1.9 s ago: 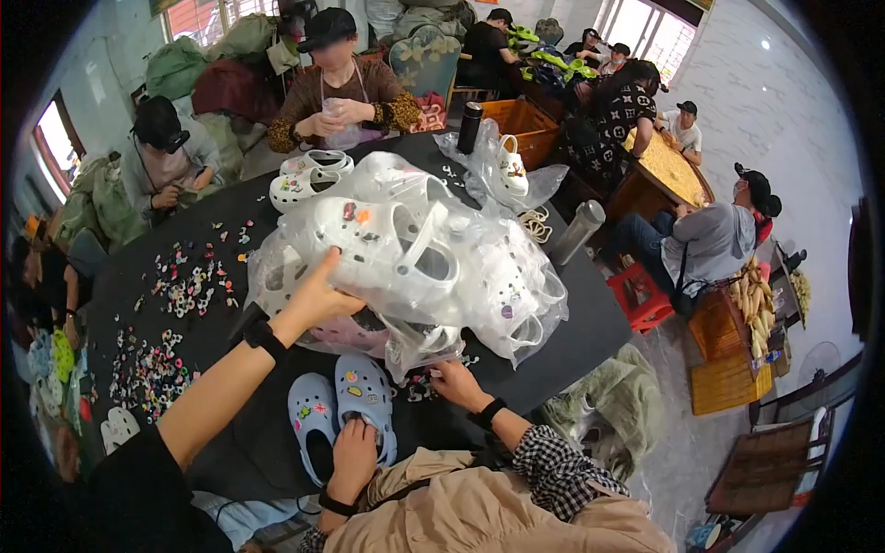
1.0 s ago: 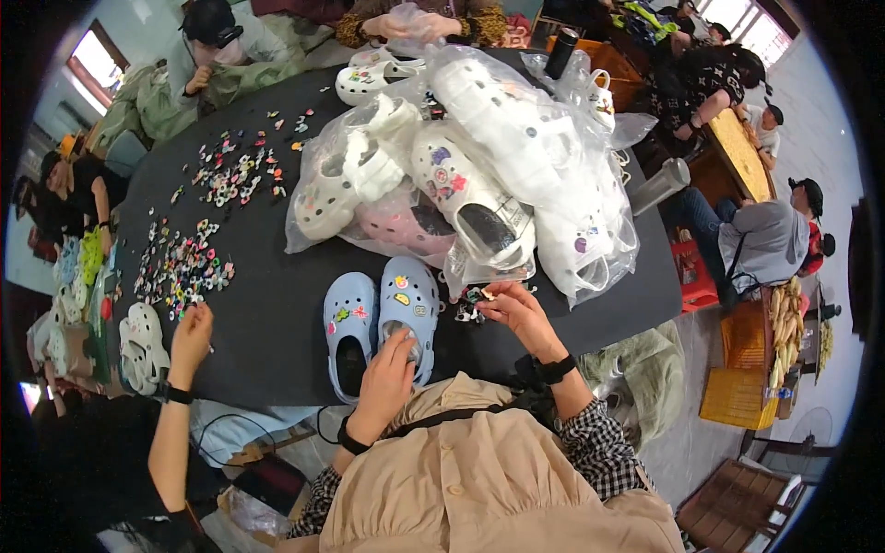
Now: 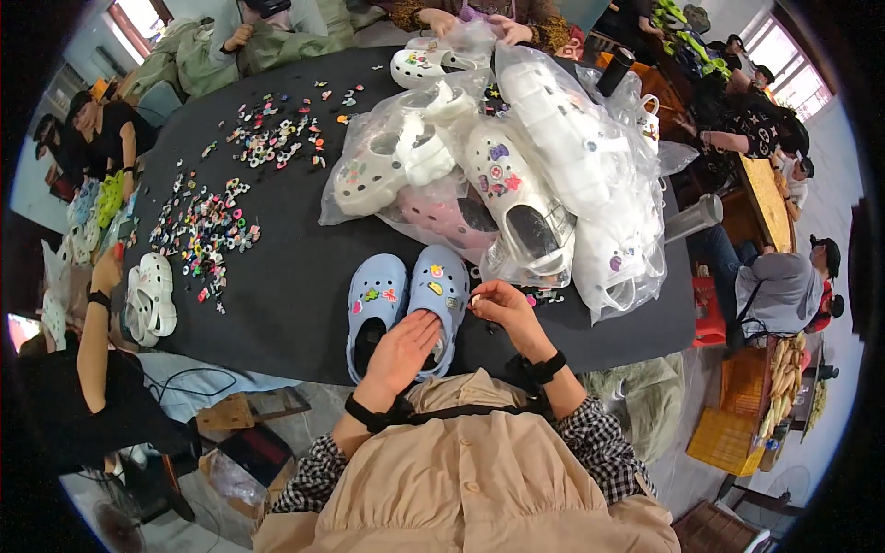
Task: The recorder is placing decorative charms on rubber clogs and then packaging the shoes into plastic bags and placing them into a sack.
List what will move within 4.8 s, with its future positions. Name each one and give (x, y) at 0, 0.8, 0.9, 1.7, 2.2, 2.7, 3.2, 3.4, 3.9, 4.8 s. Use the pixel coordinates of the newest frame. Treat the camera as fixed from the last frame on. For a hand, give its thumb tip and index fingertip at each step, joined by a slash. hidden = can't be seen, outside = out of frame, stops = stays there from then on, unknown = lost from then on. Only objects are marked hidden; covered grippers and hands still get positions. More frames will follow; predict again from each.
small orange and white charm: (476, 299) (459, 282) (464, 283) (461, 284) (455, 283) hidden hidden hidden hidden (455, 285)
left hand: (411, 320)/(427, 312) (441, 291)/(445, 303) (444, 290)/(449, 302) (438, 301)/(446, 294) (440, 309)/(448, 300) (443, 306)/(450, 303) (445, 309)/(450, 303) (441, 310)/(450, 304) (429, 330)/(437, 314) (370, 350)/(380, 339)
right hand: (479, 303)/(475, 294) (462, 283)/(464, 277) (467, 286)/(467, 280) (460, 283)/(463, 279) (456, 285)/(461, 279) (458, 287)/(464, 287) (460, 283)/(451, 241) (455, 289)/(451, 251) (453, 288)/(455, 253) (509, 307)/(511, 297)

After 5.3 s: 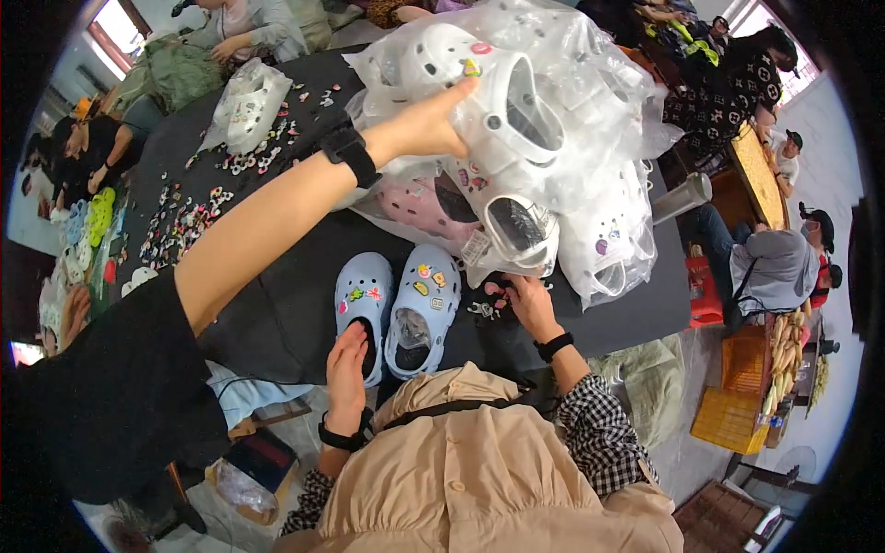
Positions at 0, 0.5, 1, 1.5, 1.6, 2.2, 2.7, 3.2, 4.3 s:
small pink charm: hidden (510, 291) (514, 296) (509, 288) (510, 289) (492, 310) (473, 310) (487, 306) (505, 299)
left hand: (354, 341)/(357, 325) (345, 314)/(366, 305) (342, 311)/(358, 300) (350, 311)/(358, 304) (352, 308)/(360, 300) (364, 316)/(368, 307) (366, 312)/(372, 306) (366, 313)/(373, 311) (365, 314)/(373, 331)
right hand: (512, 289)/(510, 281) (524, 297)/(524, 291) (515, 301)/(518, 289) (520, 294)/(520, 286) (517, 299)/(517, 293) (494, 310)/(488, 301) (478, 318)/(467, 303) (491, 314)/(488, 304) (506, 307)/(503, 303)

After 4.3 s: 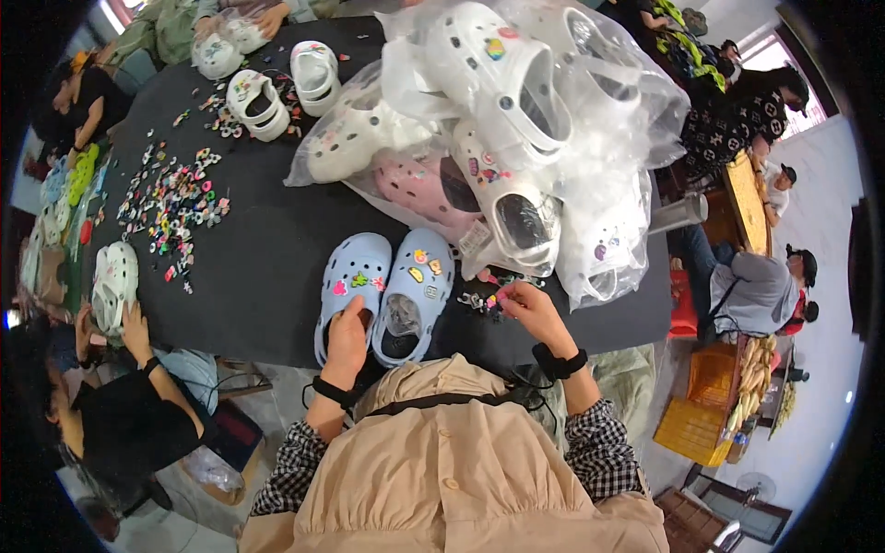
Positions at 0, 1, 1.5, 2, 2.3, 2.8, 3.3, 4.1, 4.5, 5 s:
small pale charm: hidden hidden hidden hidden hidden hidden (524, 304) (436, 293) (359, 258) (357, 263)
left hand: (356, 295)/(362, 314) (353, 295)/(362, 302) (352, 297)/(362, 295) (353, 295)/(364, 300) (344, 311)/(355, 316) (350, 298)/(360, 293) (358, 295)/(352, 320) (359, 299)/(364, 296) (370, 301)/(377, 300) (374, 299)/(382, 299)
right hand: (501, 303)/(498, 298) (485, 308)/(483, 296) (491, 303)/(492, 292) (454, 318)/(458, 304) (455, 316)/(457, 308) (505, 309)/(510, 291) (523, 312)/(527, 302) (448, 291)/(445, 288) (364, 259)/(367, 249) (359, 261)/(364, 256)

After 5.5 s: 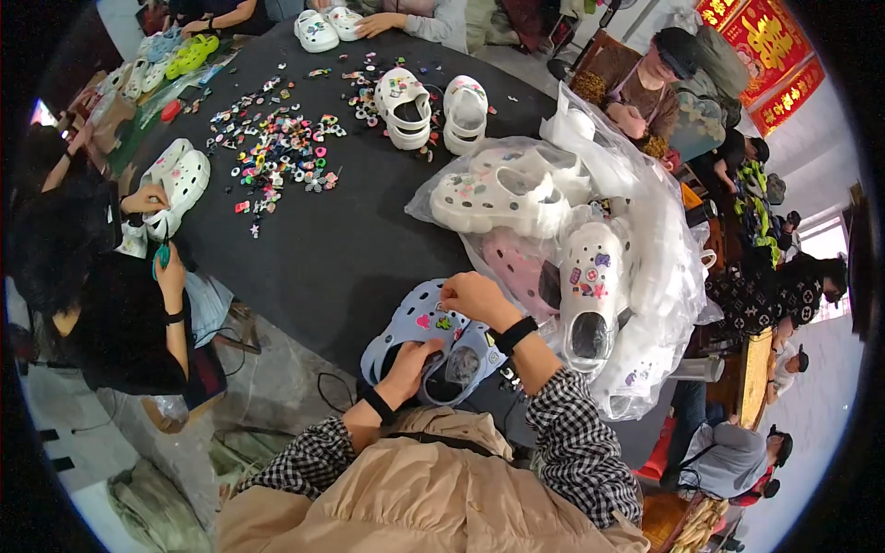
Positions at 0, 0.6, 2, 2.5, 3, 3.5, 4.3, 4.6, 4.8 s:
blue clog with pink and green charms: (412, 329) (417, 330) (425, 321) (413, 317) (388, 302) (292, 239) stops
blue clog with yellow charms: (463, 362) (463, 362) (476, 348) (464, 342) (440, 332) (336, 256) stops
white clog with purple bow and pink star charms: (590, 294) (590, 294) (590, 294) (590, 294) (590, 294) (590, 294) (592, 294) (589, 293) (613, 296)
small orange and white charm: (508, 337) (508, 337) (508, 337) (498, 331) (475, 315) (359, 227) stops
small pale charm: (441, 306) hidden (434, 294) (425, 290) (391, 278) hidden hidden hidden hidden
left hand: (440, 345)/(445, 345) (451, 341)/(454, 348) (428, 369)/(419, 341) (423, 365)/(419, 335) (401, 336)/(396, 319) (297, 271)/(283, 256) (394, 314)/(401, 292) (450, 354)/(460, 344) (454, 369)/(463, 358)
right hand: (446, 304)/(449, 300) (456, 305)/(445, 261) (475, 377)/(488, 380) (467, 377)/(474, 356) (484, 375)/(478, 362) (529, 386)/(525, 369) (586, 340)/(615, 321) (604, 335)/(616, 322) (634, 335)/(635, 332)

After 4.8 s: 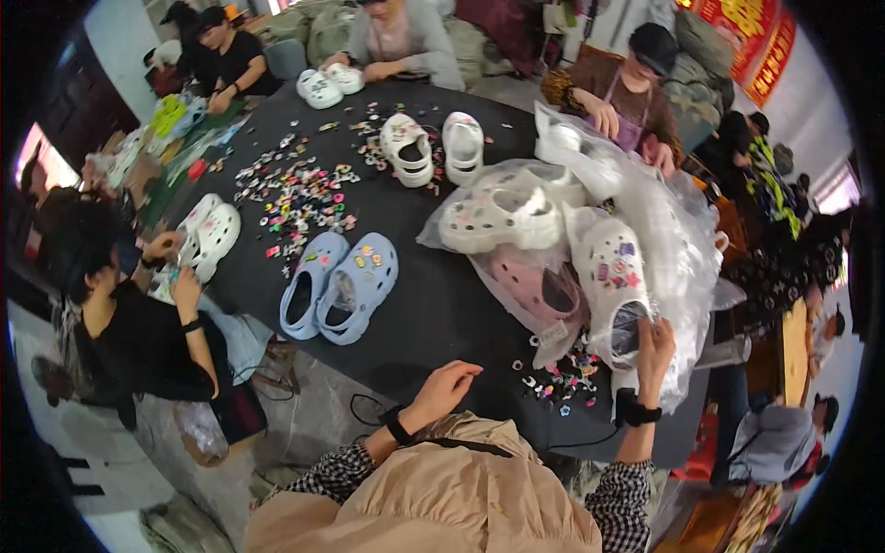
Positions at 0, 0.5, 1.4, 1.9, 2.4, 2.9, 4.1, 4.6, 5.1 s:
white clog with purple bow and pink star charms: (614, 288) (602, 287) (428, 332) (431, 304) (424, 304) (426, 308) (453, 292) (457, 276) (472, 298)
white clog with cartoon charms: hidden hidden (475, 311) (459, 345) (457, 346) (457, 360) (479, 350) (464, 345) (462, 378)
clear plastic bag: (603, 301) (594, 298) (455, 328) (443, 333) (442, 334) (441, 338) (477, 322) (485, 314) (482, 328)
left hand: (471, 378)/(479, 369) (493, 383)/(492, 337) (393, 361)/(392, 360) (363, 314)/(355, 290) (374, 351)/(365, 324) (394, 365)/(384, 333) (424, 353)/(407, 312) (379, 321)/(375, 306) (391, 321)/(389, 299)
right hand: (643, 323)/(646, 320) (646, 328)/(649, 315) (490, 344)/(514, 309) (454, 414)/(448, 388) (505, 299)/(503, 291) (498, 306)/(496, 309) (552, 297)/(545, 302) (579, 285)/(577, 287) (578, 282)/(564, 279)

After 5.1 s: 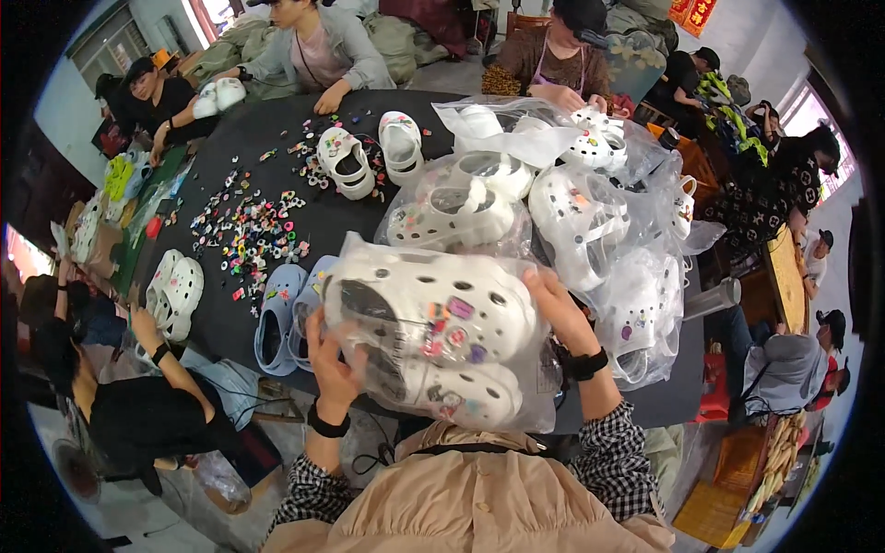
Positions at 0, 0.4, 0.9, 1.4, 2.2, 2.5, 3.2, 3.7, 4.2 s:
white clog with purple bow and pink star charms: (429, 307) (387, 269) (408, 311) (403, 322) (409, 322) (408, 329) (382, 341) stops
white clog with cartoon charms: (440, 387) (438, 342) (450, 354) (413, 376) (446, 374) (449, 377) (442, 335) stops
clear plastic bag: (445, 336) (500, 333) (496, 352) (651, 276) (604, 290) (604, 291) (625, 294) (584, 358) (563, 363)
left hand: (356, 346)/(348, 325) (334, 322)/(325, 311) (377, 346)/(369, 335) (355, 366)/(353, 352) (407, 357)/(392, 341) (407, 363)/(393, 357) (399, 386)/(388, 359) (421, 363)/(403, 362) (411, 363)/(396, 369)
right hand: (538, 266)/(525, 264) (610, 274)/(597, 281) (551, 374)/(554, 332) (740, 301)/(725, 286) (674, 363)/(679, 348) (671, 367)/(674, 352) (698, 368)/(701, 349) (667, 374)/(664, 363) (549, 373)/(540, 351)

